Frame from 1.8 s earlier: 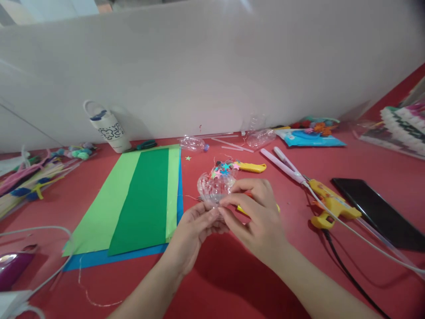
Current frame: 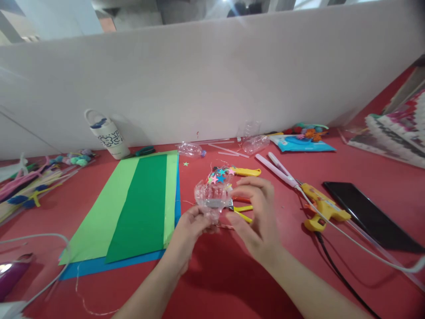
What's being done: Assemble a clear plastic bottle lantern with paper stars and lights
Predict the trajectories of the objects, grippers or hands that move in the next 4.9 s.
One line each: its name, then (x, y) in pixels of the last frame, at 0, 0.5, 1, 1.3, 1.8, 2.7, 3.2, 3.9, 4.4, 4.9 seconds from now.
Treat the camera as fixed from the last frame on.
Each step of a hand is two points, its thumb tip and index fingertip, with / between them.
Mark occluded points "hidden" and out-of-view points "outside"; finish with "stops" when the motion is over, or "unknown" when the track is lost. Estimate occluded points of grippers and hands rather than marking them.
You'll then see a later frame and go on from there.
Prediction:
left hand: (216, 215)/(214, 213) (209, 211)/(218, 213) (212, 212)/(219, 215) (212, 212)/(219, 213) (210, 211)/(218, 215) (209, 211)/(218, 218) (210, 212)/(221, 219) (212, 212)/(220, 220) (213, 213)/(218, 215) (209, 211)/(217, 216)
right hand: (228, 206)/(231, 197) (224, 206)/(217, 207) (226, 205)/(218, 206) (225, 204)/(217, 203) (224, 205)/(215, 199) (215, 211)/(212, 215) (217, 213)/(214, 216) (221, 209)/(215, 211) (223, 214)/(211, 208) (224, 211)/(213, 211)

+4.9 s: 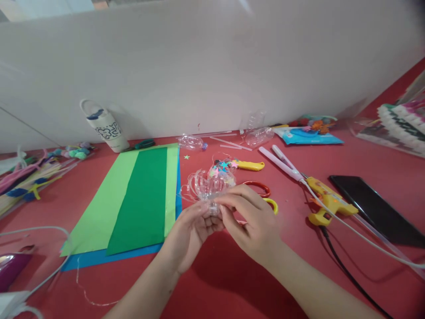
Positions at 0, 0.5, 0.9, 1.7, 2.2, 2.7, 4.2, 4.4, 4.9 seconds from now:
clear plastic bottle top cut into curled strips: (210, 190) (211, 191) (211, 192) (210, 192) (210, 191) (211, 191) (207, 198) (205, 194) (209, 185)
left hand: (210, 205)/(219, 209) (212, 206)/(223, 209) (213, 206)/(223, 209) (213, 207)/(224, 212) (211, 206)/(221, 213) (212, 205)/(220, 207) (209, 206)/(203, 191) (207, 204)/(201, 191) (208, 199)/(215, 203)
right hand: (226, 205)/(215, 204) (229, 200)/(218, 199) (229, 198)/(221, 196) (222, 203)/(219, 207) (221, 204)/(215, 211) (228, 204)/(220, 206) (226, 212)/(222, 218) (227, 202)/(229, 202) (220, 202)/(230, 200)

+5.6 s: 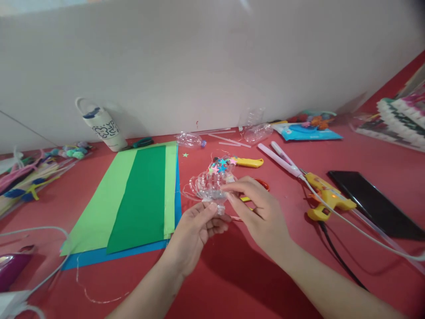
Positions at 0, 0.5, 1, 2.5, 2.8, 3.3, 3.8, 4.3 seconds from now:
right hand: (231, 193)/(221, 193) (234, 194)/(223, 192) (231, 197)/(221, 193) (225, 202)/(220, 208) (232, 201)/(219, 197) (226, 206)/(221, 210) (226, 209)/(220, 214) (230, 199)/(222, 199)

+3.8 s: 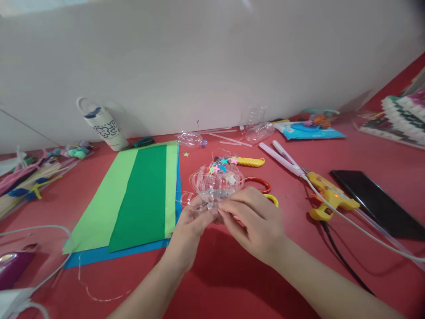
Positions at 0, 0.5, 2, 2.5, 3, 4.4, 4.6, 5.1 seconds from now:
left hand: (221, 208)/(223, 203) (216, 207)/(222, 208) (218, 207)/(224, 212) (216, 205)/(225, 214) (217, 204)/(223, 213) (215, 207)/(221, 208) (215, 206)/(219, 207) (213, 206)/(225, 211)
right hand: (227, 209)/(220, 214) (231, 198)/(223, 199) (228, 200)/(224, 202) (227, 204)/(219, 206) (228, 203)/(221, 206) (234, 198)/(225, 197) (232, 197)/(225, 196) (230, 199)/(220, 193)

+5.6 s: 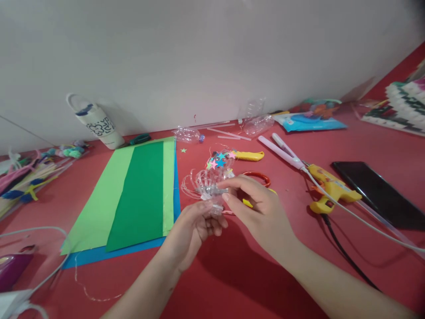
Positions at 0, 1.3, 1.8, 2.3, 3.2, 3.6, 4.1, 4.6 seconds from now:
left hand: (211, 203)/(223, 210) (210, 203)/(220, 210) (211, 203)/(222, 210) (212, 202)/(218, 210) (212, 207)/(210, 194) (217, 209)/(219, 197) (212, 201)/(222, 209) (213, 203)/(222, 205)
right hand: (228, 195)/(219, 192) (231, 191)/(220, 187) (225, 196)/(221, 203) (223, 202)/(214, 204) (228, 209)/(220, 214) (228, 208)/(219, 207) (232, 193)/(220, 192) (231, 191)/(222, 192)

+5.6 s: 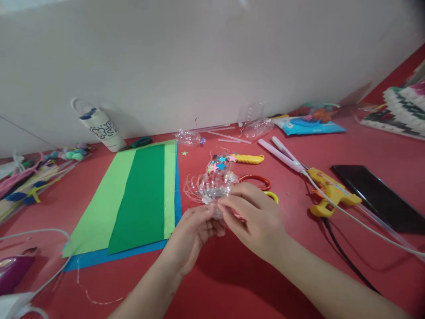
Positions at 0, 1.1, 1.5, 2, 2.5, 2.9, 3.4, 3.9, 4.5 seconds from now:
clear plastic bottle top cut into curled strips: (212, 190) (204, 188) (207, 189) (210, 190) (209, 191) (211, 191) (210, 190) (209, 190) (208, 203)
left hand: (215, 206)/(223, 216) (207, 204)/(213, 204) (209, 204)/(216, 211) (213, 207)/(221, 210) (211, 207)/(222, 213) (214, 207)/(221, 217) (215, 207)/(222, 215) (215, 210)/(220, 210) (212, 211)/(215, 195)
right hand: (226, 203)/(220, 208) (227, 202)/(219, 202) (224, 208)/(213, 203) (229, 197)/(222, 193) (226, 200)/(221, 200) (226, 203)/(220, 209) (225, 206)/(217, 209) (228, 206)/(226, 212) (214, 211)/(212, 206)

